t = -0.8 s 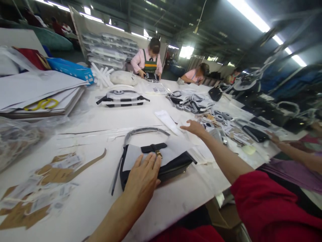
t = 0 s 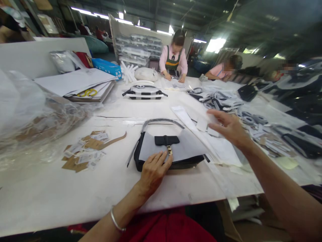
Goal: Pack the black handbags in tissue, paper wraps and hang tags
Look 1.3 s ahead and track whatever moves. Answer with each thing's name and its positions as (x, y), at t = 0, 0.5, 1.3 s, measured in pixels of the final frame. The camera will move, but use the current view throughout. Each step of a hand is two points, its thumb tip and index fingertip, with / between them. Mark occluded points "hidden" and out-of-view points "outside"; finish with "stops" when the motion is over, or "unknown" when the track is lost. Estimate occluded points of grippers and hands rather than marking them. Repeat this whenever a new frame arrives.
white rectangular foam pad: (200, 112) (163, 149) (163, 150)
left hand: (164, 163)/(172, 157) (163, 166)/(171, 160) (167, 164)/(171, 148)
right hand: (209, 126)/(208, 115) (184, 157)/(173, 150) (178, 159)/(169, 153)

